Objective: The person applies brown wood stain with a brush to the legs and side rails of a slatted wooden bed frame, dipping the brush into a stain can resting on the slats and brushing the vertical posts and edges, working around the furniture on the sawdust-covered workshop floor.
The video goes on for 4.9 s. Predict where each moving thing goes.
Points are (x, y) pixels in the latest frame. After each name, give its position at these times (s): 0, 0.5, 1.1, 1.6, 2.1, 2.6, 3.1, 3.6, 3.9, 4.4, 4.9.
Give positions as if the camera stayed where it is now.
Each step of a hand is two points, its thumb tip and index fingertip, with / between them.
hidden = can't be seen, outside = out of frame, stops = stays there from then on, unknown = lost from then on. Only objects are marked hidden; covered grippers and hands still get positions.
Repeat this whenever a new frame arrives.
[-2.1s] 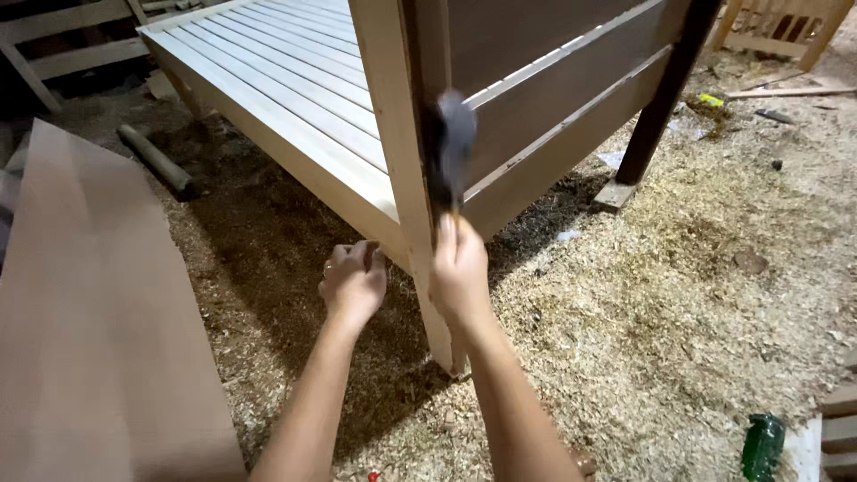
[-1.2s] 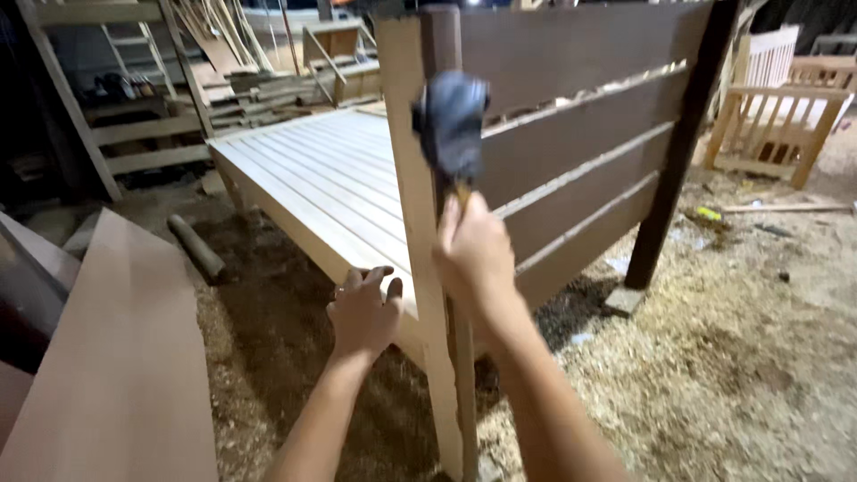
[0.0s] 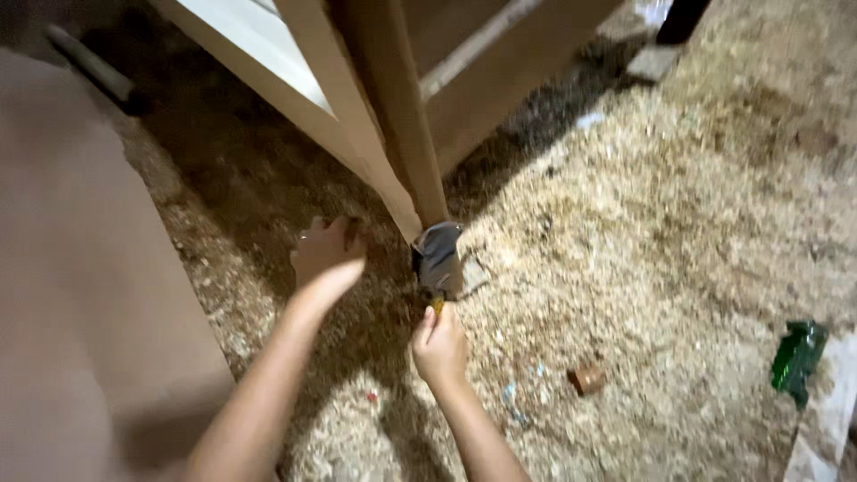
cloth-wrapped brush with yellow handle: (438, 272) (440, 304) (467, 335) (467, 316) (474, 310) (468, 307) (452, 319) (444, 324) (457, 303) (471, 193) (398, 76)
left hand: (359, 235)/(350, 219) (376, 295)/(368, 283) (384, 324)/(369, 313) (397, 319)/(384, 308) (410, 316)/(397, 299) (410, 312)/(396, 296) (407, 312)/(393, 296) (400, 307)/(386, 308) (391, 295)/(381, 290) (385, 218)/(376, 224) (358, 190)/(347, 180)
right hand: (428, 308)/(432, 313) (439, 326)/(427, 339) (470, 348)/(456, 369) (467, 334)/(456, 343) (470, 331)/(454, 346) (464, 333)/(452, 346) (452, 341)/(437, 356) (449, 336)/(441, 348) (462, 325)/(450, 342) (518, 254)/(510, 253) (462, 144)/(433, 96)

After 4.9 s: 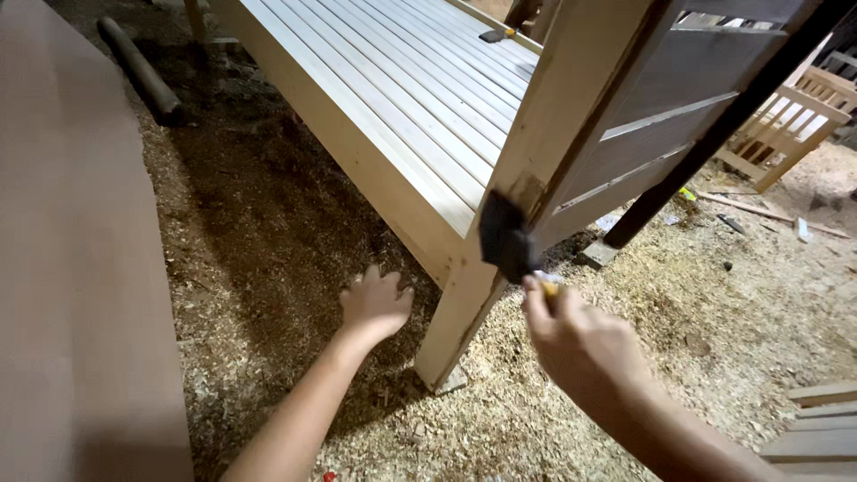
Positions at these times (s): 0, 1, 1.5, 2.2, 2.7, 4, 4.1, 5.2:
cloth-wrapped brush with yellow handle: (513, 250) (543, 129) (569, 95) (544, 91) (553, 105) (627, 36) (603, 113) (617, 52)
left hand: (410, 292)/(397, 279) (419, 270)/(408, 266) (429, 275)/(416, 264) (474, 248)/(463, 243) (457, 219)/(438, 203) (463, 213)/(448, 193) (461, 217)/(446, 199) (483, 169)/(468, 145)
right hand: (541, 302)/(530, 269) (581, 210)/(582, 167) (609, 174)/(595, 136) (578, 150)/(560, 143) (551, 188)/(548, 172) (625, 121)/(645, 105) (620, 190)/(627, 166) (673, 94)/(661, 17)

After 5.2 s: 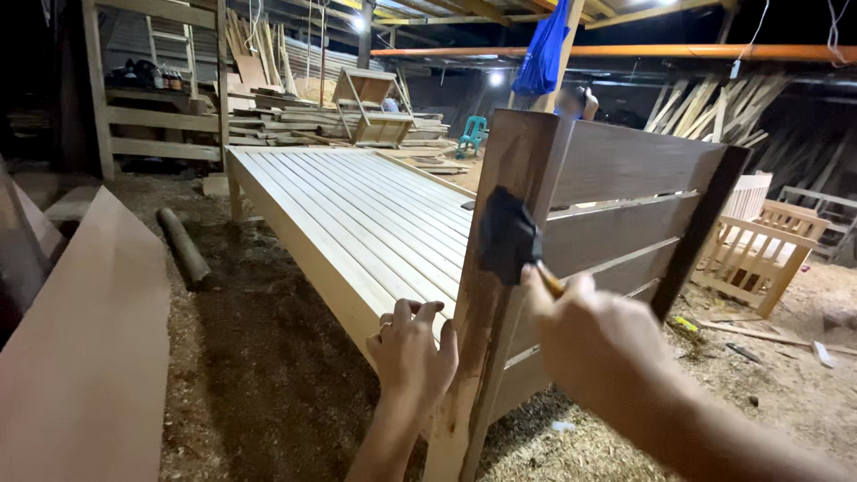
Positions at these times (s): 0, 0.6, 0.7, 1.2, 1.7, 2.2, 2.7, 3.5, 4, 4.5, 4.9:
cloth-wrapped brush with yellow handle: (517, 248) (495, 233) (487, 228) (440, 157) (435, 156) (427, 160) (437, 158) (464, 163) (478, 148) (476, 209) (477, 250)
left hand: (448, 328)/(436, 309) (474, 319)/(484, 338) (475, 296)/(497, 310) (423, 206)/(443, 234) (417, 200)/(429, 233) (399, 202)/(412, 232) (413, 200)/(421, 227) (451, 213)/(444, 230) (464, 206)/(457, 216) (454, 257)/(438, 242) (451, 299)/(441, 277)
right hand: (560, 273)/(540, 226) (534, 297)/(531, 272) (520, 288)/(522, 286) (488, 336)/(494, 326) (512, 342)/(514, 339) (529, 300)/(548, 258) (508, 277)/(535, 214) (529, 294)/(560, 238) (530, 305)/(553, 252) (538, 319)/(550, 280) (548, 323)/(553, 296)

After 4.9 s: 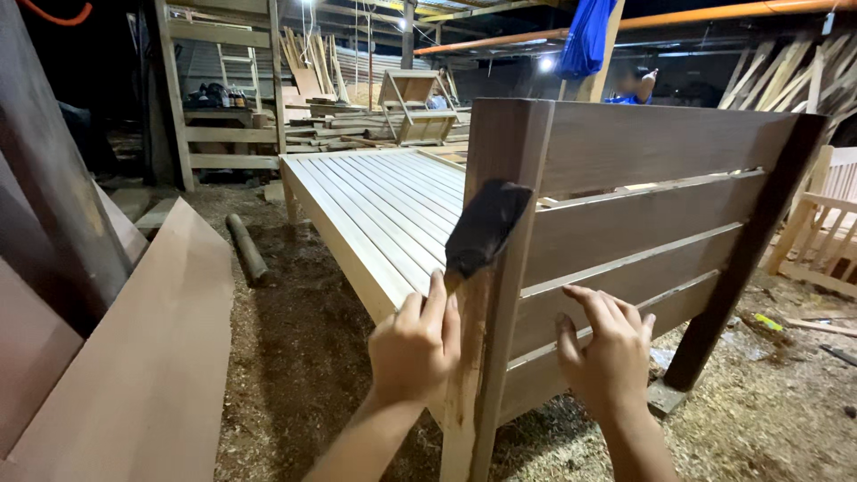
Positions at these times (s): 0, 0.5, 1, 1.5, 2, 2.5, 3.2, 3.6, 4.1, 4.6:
cloth-wrapped brush with yellow handle: (477, 244) (480, 255) (463, 142) (454, 138) (458, 286) (462, 292) (468, 295) (450, 265) (468, 263) (502, 285)
left hand: (450, 294)/(441, 271) (462, 306)/(452, 280) (449, 195)/(438, 180) (438, 187)/(438, 194) (441, 332)/(438, 318) (448, 337)/(441, 322) (445, 348)/(439, 327) (424, 313)/(452, 333) (467, 317)/(500, 315) (464, 341)/(441, 317)
right hand: (562, 319)/(567, 290) (563, 319)/(567, 291) (560, 307)/(558, 278) (541, 302)/(555, 253) (544, 324)/(569, 269) (535, 342)/(555, 286) (540, 339)/(559, 288) (513, 354)/(509, 341) (489, 349)/(504, 329) (547, 327)/(531, 283)

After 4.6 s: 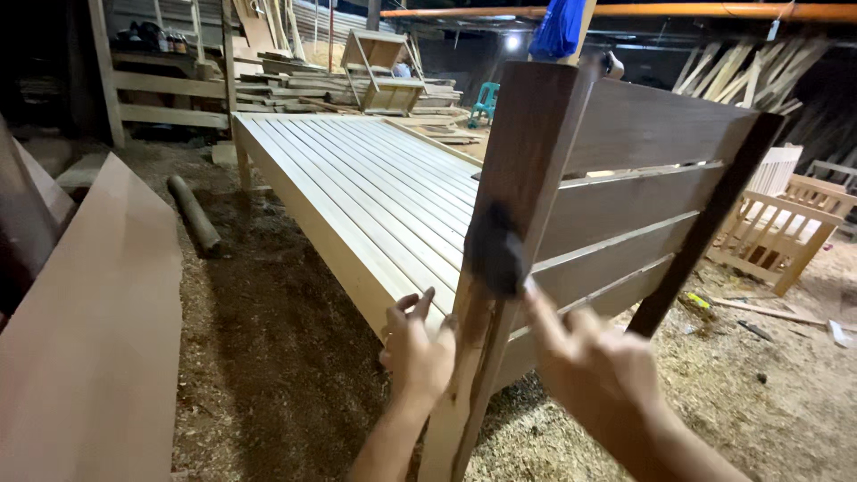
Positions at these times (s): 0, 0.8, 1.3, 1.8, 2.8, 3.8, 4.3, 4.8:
cloth-wrapped brush with yellow handle: (505, 264) (535, 165) (498, 293) (466, 398) outside outside outside outside
left hand: (454, 318)/(429, 294) (418, 316)/(390, 284) (410, 316)/(386, 283) (420, 317)/(401, 285) (726, 204)/(725, 178) outside outside (797, 164)/(793, 164)
right hand: (549, 306)/(534, 263) (613, 244)/(600, 198) (556, 320)/(516, 292) (488, 433)/(479, 403) outside outside outside outside

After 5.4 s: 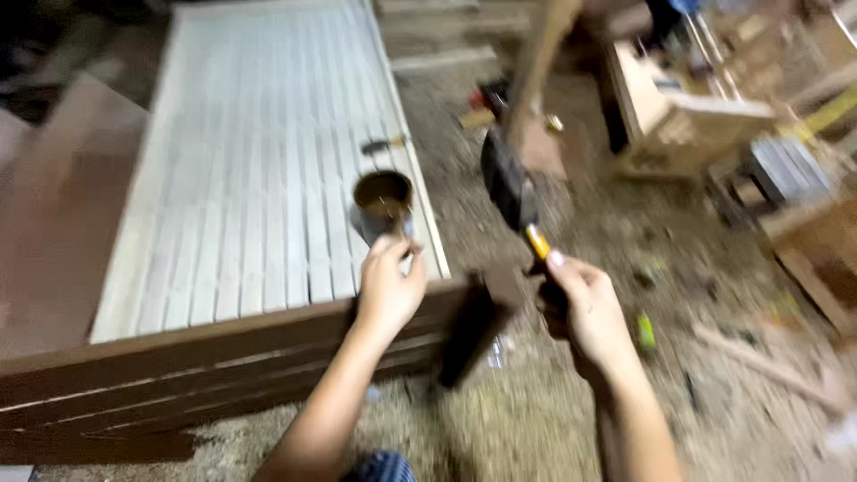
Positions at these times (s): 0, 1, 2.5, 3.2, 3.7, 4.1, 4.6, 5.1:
cloth-wrapped brush with yellow handle: (520, 208) (394, 155) (368, 204) (368, 206) (369, 207) (373, 210) (391, 215) (375, 214)
left hand: (419, 246)/(418, 241) (347, 210)/(343, 232) (355, 256)/(327, 241) (363, 267)/(330, 253) (367, 265)/(332, 248) (366, 266)/(331, 254) (361, 259)/(326, 249) (356, 261)/(323, 249)
right hand: (553, 253)/(532, 275) (423, 160)/(424, 147) (392, 217)/(392, 211) (392, 221)/(393, 216) (395, 222)/(394, 216) (394, 219)/(398, 216) (408, 226)/(412, 224) (395, 220)/(399, 227)

